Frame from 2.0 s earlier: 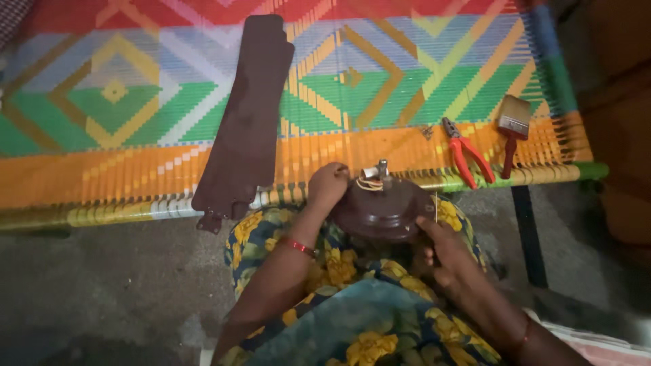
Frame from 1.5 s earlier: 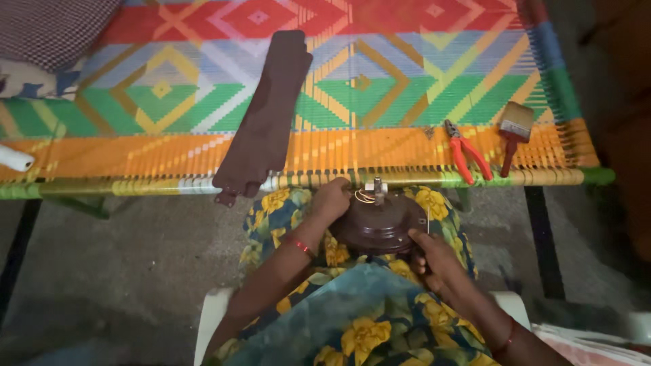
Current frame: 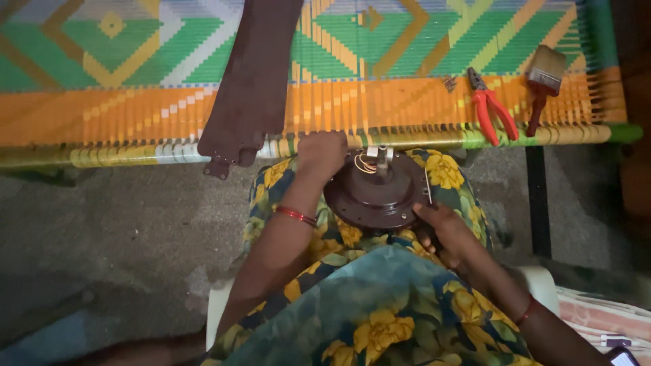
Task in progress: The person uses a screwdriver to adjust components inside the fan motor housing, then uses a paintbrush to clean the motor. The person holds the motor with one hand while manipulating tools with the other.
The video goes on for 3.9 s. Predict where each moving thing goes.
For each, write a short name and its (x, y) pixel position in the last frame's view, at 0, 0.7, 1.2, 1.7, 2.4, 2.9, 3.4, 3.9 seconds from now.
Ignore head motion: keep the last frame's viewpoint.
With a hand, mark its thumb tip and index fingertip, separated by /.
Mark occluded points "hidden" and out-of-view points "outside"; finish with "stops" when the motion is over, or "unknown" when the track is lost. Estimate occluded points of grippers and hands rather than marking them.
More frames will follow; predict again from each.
round brown fan motor: (375, 189) (377, 174) (376, 163) (382, 164) (394, 160) stops
black-handled screwdriver: (430, 202) (453, 177) (440, 180) (445, 185) (450, 189) (427, 194) (425, 189) (422, 189)
left hand: (344, 147)/(341, 146) (380, 154)/(390, 136) (378, 140)/(385, 136) (381, 143)/(384, 134) (387, 139)/(387, 131) (400, 145)/(399, 126) stops
right hand: (418, 206)/(412, 223) (439, 199)/(445, 178) (429, 201)/(430, 181) (412, 219)/(432, 181) (445, 201)/(441, 186) (424, 208)/(427, 189) (420, 203)/(425, 184) (418, 202)/(421, 185)

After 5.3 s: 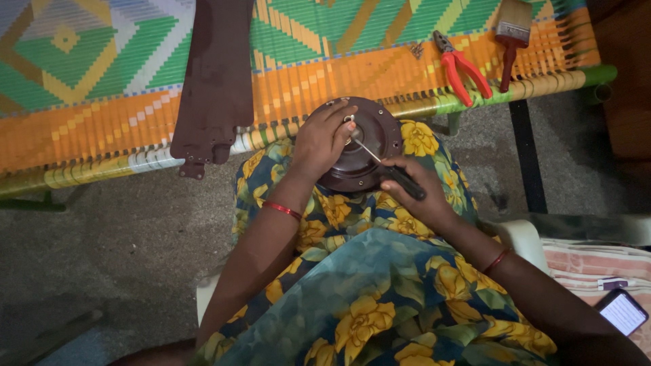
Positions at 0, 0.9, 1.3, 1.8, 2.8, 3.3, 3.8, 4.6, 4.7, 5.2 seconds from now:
black-handled screwdriver: (387, 168) (404, 162) (397, 159) (393, 158) (387, 154) (387, 152) (393, 156) (391, 155) (392, 155) (410, 139)
left hand: (352, 121)/(354, 107) (353, 145)/(339, 134) (347, 140)/(341, 135) (344, 137)/(339, 135) (344, 137)/(337, 138) (343, 136)/(340, 140) (343, 138)/(340, 139) (346, 138)/(341, 141) (346, 137)/(340, 139) (338, 140)/(334, 137)
right hand: (380, 186)/(385, 163) (412, 174)/(418, 154) (403, 170)/(398, 151) (394, 168)/(392, 150) (394, 169)/(387, 152) (393, 167)/(388, 149) (393, 152)/(391, 154) (391, 153)/(384, 157) (390, 150)/(380, 159) (403, 150)/(402, 143)

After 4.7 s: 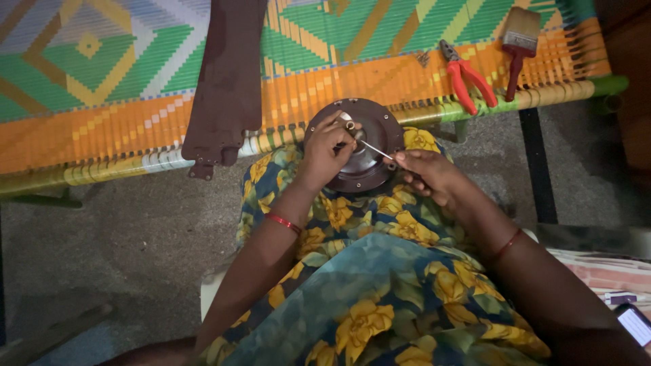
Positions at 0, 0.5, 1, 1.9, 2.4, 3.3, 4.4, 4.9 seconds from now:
round brown fan motor: (355, 145) (353, 144) (353, 143) (351, 146) (352, 147) (352, 144) (362, 149) (366, 164)
black-handled screwdriver: (399, 161) (417, 145) (406, 148) (399, 151) (397, 151) (416, 135) (410, 125) (420, 143)
left hand: (354, 142)/(348, 144) (347, 144)/(343, 142) (347, 157)/(346, 112) (341, 149)/(344, 114) (341, 147)/(344, 114) (355, 128)/(353, 103) (354, 121)/(358, 119) (345, 119)/(360, 128)
right hand: (397, 155)/(387, 164) (410, 156)/(409, 150) (404, 158)/(403, 148) (399, 163)/(398, 151) (397, 161)/(397, 150) (408, 145)/(411, 140) (401, 123)/(399, 123) (412, 145)/(406, 144)

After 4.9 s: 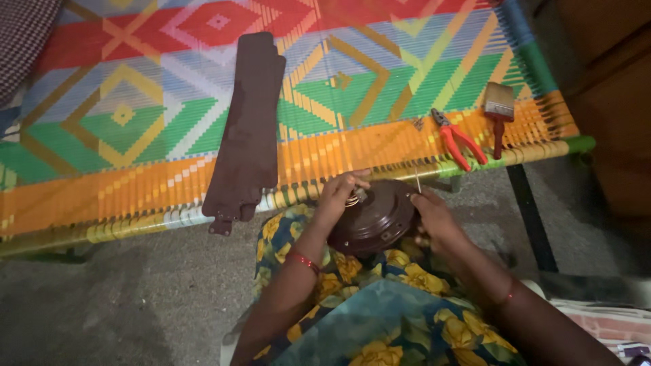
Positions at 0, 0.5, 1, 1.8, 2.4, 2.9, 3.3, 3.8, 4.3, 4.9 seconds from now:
black-handled screwdriver: (421, 196) (420, 202) (417, 211) (418, 201) (412, 203) (411, 208) (405, 210) (401, 213) (400, 213) (391, 213)
left hand: (352, 175)/(365, 183) (353, 178)/(366, 186) (353, 181)/(365, 189) (353, 192)/(364, 182) (350, 203)/(364, 186) (347, 203)/(365, 189) (350, 203)/(364, 190) stops
right hand: (414, 198)/(408, 197) (412, 206)/(402, 200) (411, 213)/(403, 208) (425, 211)/(422, 198) (420, 212)/(418, 201) (416, 219)/(413, 206) (418, 218)/(408, 210) (420, 227)/(402, 214) (421, 227)/(400, 213) (416, 234)/(394, 221)

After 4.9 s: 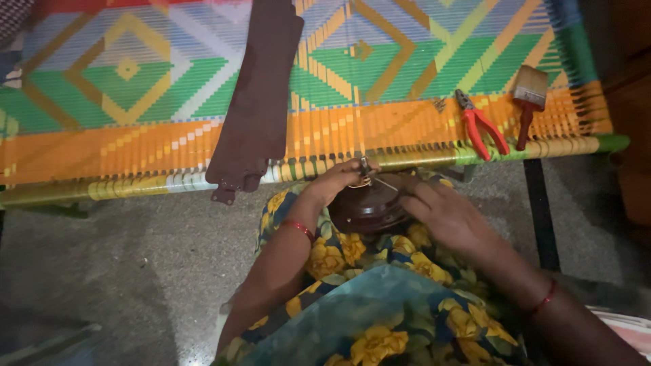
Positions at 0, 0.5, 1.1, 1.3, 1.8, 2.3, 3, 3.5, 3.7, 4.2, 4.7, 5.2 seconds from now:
black-handled screwdriver: (402, 192) (391, 199) (396, 195) (393, 192) (395, 184) (407, 178) (403, 189) (393, 191) (405, 179) (406, 197) stops
left hand: (362, 177)/(374, 169) (362, 174)/(375, 168) (369, 173)/(377, 169) (369, 173)/(378, 170) (368, 174)/(376, 170) (363, 177)/(376, 168) (365, 174)/(375, 169) (365, 175)/(376, 169) (357, 180)/(374, 169) (362, 177)/(376, 171) (365, 191)/(378, 168) (364, 187)/(379, 169)
right hand: (425, 215)/(404, 200) (413, 223)/(393, 214) (399, 208)/(403, 203) (393, 211)/(401, 206) (392, 191)/(405, 183) (426, 181)/(435, 162) (411, 205)/(411, 190) (391, 199)/(405, 191) (414, 189)/(423, 183) (409, 212)/(420, 199) (415, 209)/(421, 195) (413, 210)/(418, 194)

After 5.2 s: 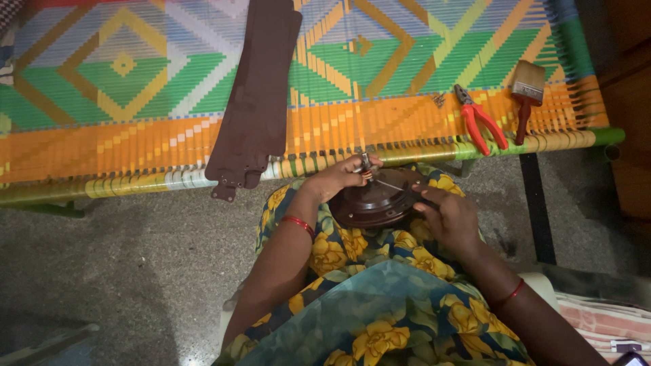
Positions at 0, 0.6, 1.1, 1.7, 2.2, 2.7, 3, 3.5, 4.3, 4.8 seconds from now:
black-handled screwdriver: (409, 192) (409, 190) (409, 190) (405, 184) (433, 163) (470, 153) (458, 151) (447, 153) (433, 150) (409, 166)
left hand: (365, 182)/(380, 165) (365, 181)/(380, 165) (366, 179)/(382, 164) (363, 180)/(378, 165) (365, 181)/(380, 164) (373, 184)/(382, 165) (372, 182)/(381, 162) (368, 169)/(376, 166) (374, 191)/(378, 186) (364, 190)/(371, 181)
right hand: (416, 205)/(420, 189) (416, 203)/(424, 191) (415, 203)/(422, 192) (407, 193)/(431, 188) (465, 155)/(457, 161) (508, 147)/(492, 151) (496, 146)/(485, 146) (483, 140)/(475, 144) (469, 139)/(457, 140) (434, 160)/(433, 163)

